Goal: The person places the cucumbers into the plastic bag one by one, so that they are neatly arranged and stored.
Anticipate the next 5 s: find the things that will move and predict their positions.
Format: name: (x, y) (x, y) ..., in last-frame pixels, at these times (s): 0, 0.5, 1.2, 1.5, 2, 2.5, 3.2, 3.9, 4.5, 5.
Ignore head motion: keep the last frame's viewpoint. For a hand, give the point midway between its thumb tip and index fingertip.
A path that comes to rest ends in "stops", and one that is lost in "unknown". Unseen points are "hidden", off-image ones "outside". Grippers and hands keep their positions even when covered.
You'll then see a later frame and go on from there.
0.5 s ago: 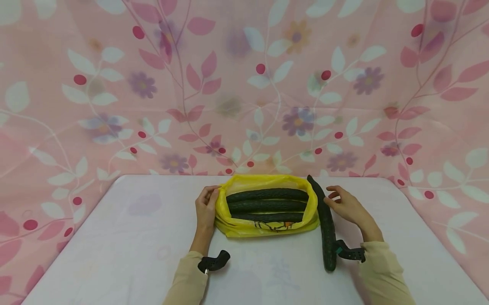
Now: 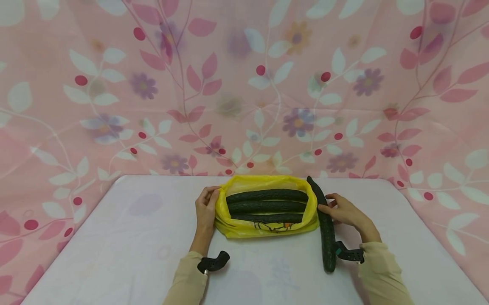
long dark green cucumber: (326, 222) (326, 222) (326, 223) (327, 222) (328, 216) (331, 209) (337, 193) (344, 175) (335, 170) (321, 171)
right hand: (321, 203) (321, 205) (322, 206) (322, 206) (325, 200) (327, 192) (338, 177) (347, 167) (337, 165) (323, 168)

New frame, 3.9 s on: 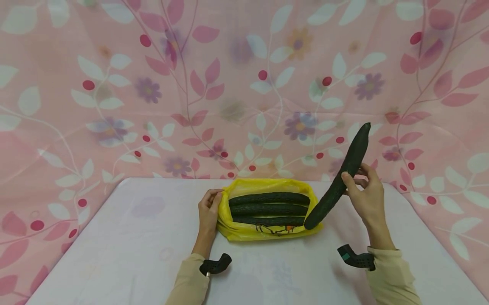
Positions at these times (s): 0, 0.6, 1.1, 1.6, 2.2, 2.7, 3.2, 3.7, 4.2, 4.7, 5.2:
long dark green cucumber: (345, 177) (336, 172) (322, 172) (304, 175) (277, 184) (268, 195) (269, 200) (270, 205) (271, 213) stops
right hand: (348, 170) (338, 168) (324, 170) (305, 177) (280, 187) (270, 196) (267, 200) (266, 205) (265, 211) (266, 212) (274, 209)

